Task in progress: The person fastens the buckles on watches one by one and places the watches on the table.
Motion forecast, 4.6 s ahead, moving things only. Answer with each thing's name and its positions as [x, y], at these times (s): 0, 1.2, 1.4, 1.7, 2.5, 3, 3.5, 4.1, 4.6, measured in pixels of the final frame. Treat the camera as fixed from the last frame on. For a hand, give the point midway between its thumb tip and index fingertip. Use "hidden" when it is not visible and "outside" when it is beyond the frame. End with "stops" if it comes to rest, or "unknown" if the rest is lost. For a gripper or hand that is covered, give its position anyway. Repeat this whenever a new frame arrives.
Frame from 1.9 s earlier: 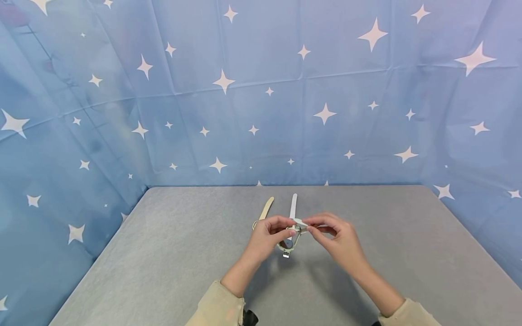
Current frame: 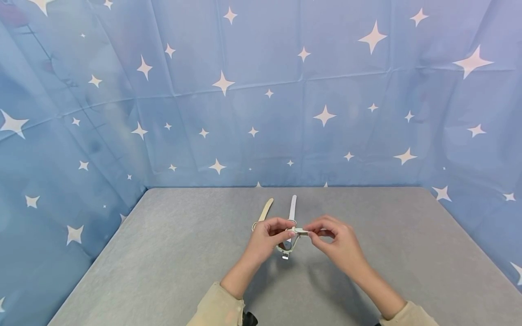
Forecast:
left hand: [302, 230] [303, 234] [303, 234] [302, 236] [302, 236] [301, 235] [302, 234] [302, 237] [302, 243]
right hand: [313, 233] [309, 236] [307, 237] [307, 235] [305, 236] [309, 235] [306, 236] [305, 238] [300, 243]

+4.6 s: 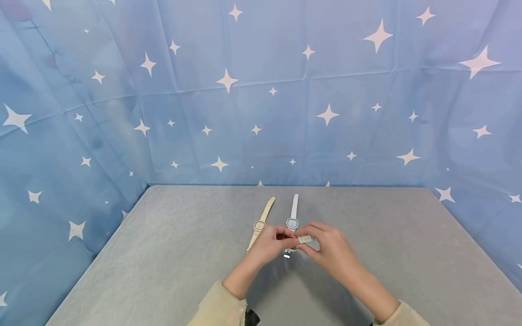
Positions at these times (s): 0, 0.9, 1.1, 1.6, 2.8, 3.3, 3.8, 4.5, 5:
left hand: [304, 242] [302, 242] [302, 240] [302, 236] [291, 232] [300, 235] [307, 236] [306, 239] [305, 240]
right hand: [303, 242] [301, 244] [301, 244] [302, 239] [306, 240] [310, 237] [309, 237] [304, 234] [305, 232]

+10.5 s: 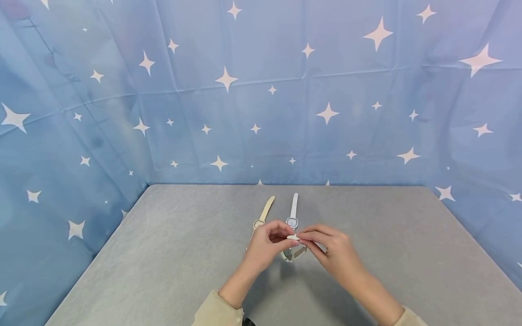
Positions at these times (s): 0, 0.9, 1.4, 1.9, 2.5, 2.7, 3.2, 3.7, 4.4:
pale green wristwatch: [294, 247] [293, 243] [293, 239] [295, 235] [300, 228] [301, 227] [302, 229] [303, 230] [309, 220]
left hand: [303, 239] [297, 231] [295, 229] [295, 227] [298, 226] [299, 227] [301, 229] [301, 229] [308, 219]
right hand: [306, 240] [306, 236] [305, 239] [307, 235] [312, 227] [314, 226] [317, 225] [318, 226] [323, 215]

